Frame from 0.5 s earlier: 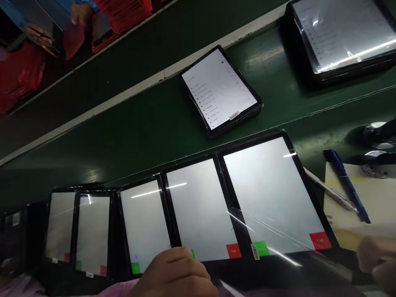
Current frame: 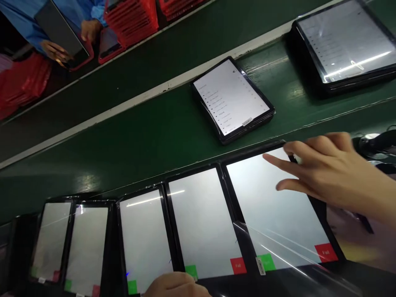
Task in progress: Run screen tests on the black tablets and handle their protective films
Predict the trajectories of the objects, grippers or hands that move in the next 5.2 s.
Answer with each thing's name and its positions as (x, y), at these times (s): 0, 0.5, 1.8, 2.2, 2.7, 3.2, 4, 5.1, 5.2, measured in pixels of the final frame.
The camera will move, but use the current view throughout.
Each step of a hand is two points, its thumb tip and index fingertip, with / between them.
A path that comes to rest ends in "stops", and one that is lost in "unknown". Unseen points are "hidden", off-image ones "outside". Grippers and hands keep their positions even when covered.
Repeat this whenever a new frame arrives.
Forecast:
clear protective film: hidden hidden (271, 150) (292, 235) (268, 226) stops
clear protective film: (204, 223) (204, 223) (204, 223) (204, 223) (202, 283) (197, 232) (203, 141) (199, 160) (192, 179)

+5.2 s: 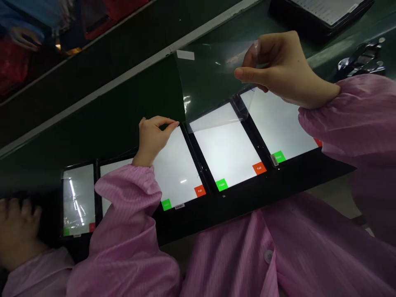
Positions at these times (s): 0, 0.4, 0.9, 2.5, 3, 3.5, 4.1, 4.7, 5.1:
clear protective film: (217, 87) (218, 146) (221, 154) (224, 153) (222, 152) stops
clear protective film: (176, 169) (174, 183) (176, 192) (174, 191) (168, 203) (168, 183) (143, 126) (136, 136) (125, 136)
black tablet: (176, 169) (176, 169) (176, 169) (176, 169) (176, 169) (176, 169) (186, 167) (174, 170) (174, 170)
right hand: (224, 76)/(251, 77) (228, 141)/(241, 135) (216, 154)/(231, 146) (220, 149)/(231, 148) unknown

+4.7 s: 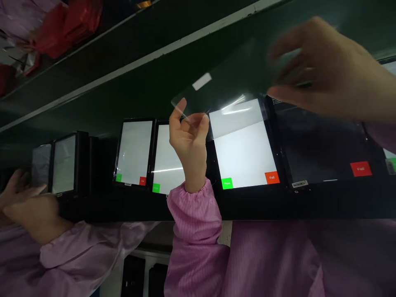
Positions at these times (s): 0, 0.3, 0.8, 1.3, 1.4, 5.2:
clear protective film: (223, 95) (212, 91) (222, 96) (223, 101) (224, 101) (241, 149)
left hand: (207, 116)/(181, 100) (197, 119)/(188, 114) (196, 122)/(192, 120) (198, 124)/(192, 123) (202, 126)/(195, 126) (207, 147)/(201, 137)
right hand: (266, 95)/(264, 73) (309, 159)/(292, 151) (238, 200)/(235, 179) (340, 193)/(322, 187) (352, 194)/(333, 188) (354, 85)/(330, 69)

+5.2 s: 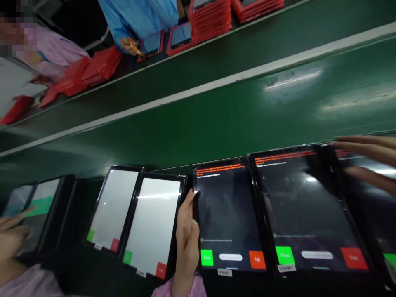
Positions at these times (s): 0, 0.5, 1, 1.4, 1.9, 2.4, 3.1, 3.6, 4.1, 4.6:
black tablet: (228, 216) (229, 218) (237, 231) stops
left hand: (190, 216)/(189, 194) (196, 214)/(195, 191) (231, 247)/(218, 218) (284, 291)/(285, 263) (196, 281)/(191, 264) (212, 196)/(205, 176) (274, 202)/(276, 180) (203, 188)/(204, 170) (201, 185)/(203, 168) (204, 189)/(205, 173)
right hand: (340, 172)/(314, 147) (293, 163)/(278, 149) (395, 167)/(351, 148) outside outside outside/(386, 193) (374, 174)/(346, 161) (381, 182)/(343, 164) (271, 179)/(266, 169) (287, 182)/(278, 165)

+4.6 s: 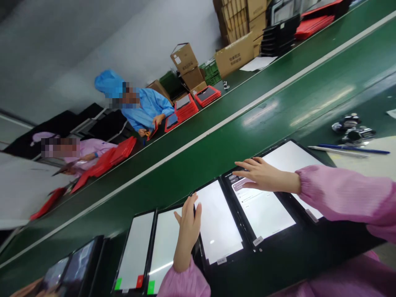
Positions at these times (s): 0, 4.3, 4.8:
clear protective film: (164, 247) (242, 221) (287, 184)
clear protective film: (136, 252) (197, 236) (235, 215)
black tablet: (164, 247) (242, 221) (286, 184)
black tablet: (136, 252) (197, 236) (235, 215)
left hand: (198, 206)/(198, 196) (169, 230)/(173, 233) (222, 210)/(218, 208)
right hand: (241, 182)/(234, 174) (236, 194)/(240, 205) (327, 147)/(320, 143)

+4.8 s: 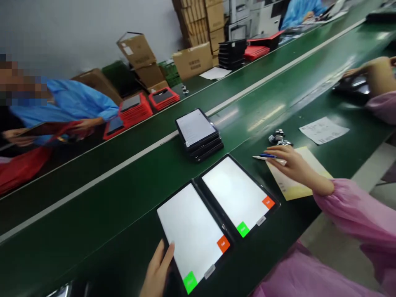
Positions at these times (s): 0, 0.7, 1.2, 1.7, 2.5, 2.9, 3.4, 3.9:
clear protective film: (237, 196) (237, 196) (235, 200) (238, 225) (213, 159) (212, 162) (215, 164) (215, 164)
left hand: (172, 238)/(171, 232) (245, 237)/(241, 240) (242, 228)/(236, 222) (189, 229)/(202, 228) (196, 174)/(200, 175) (183, 188)/(184, 187) (194, 185)/(197, 181) (192, 230)/(189, 221)
right hand: (264, 159)/(260, 154) (231, 159)/(225, 157) unknown

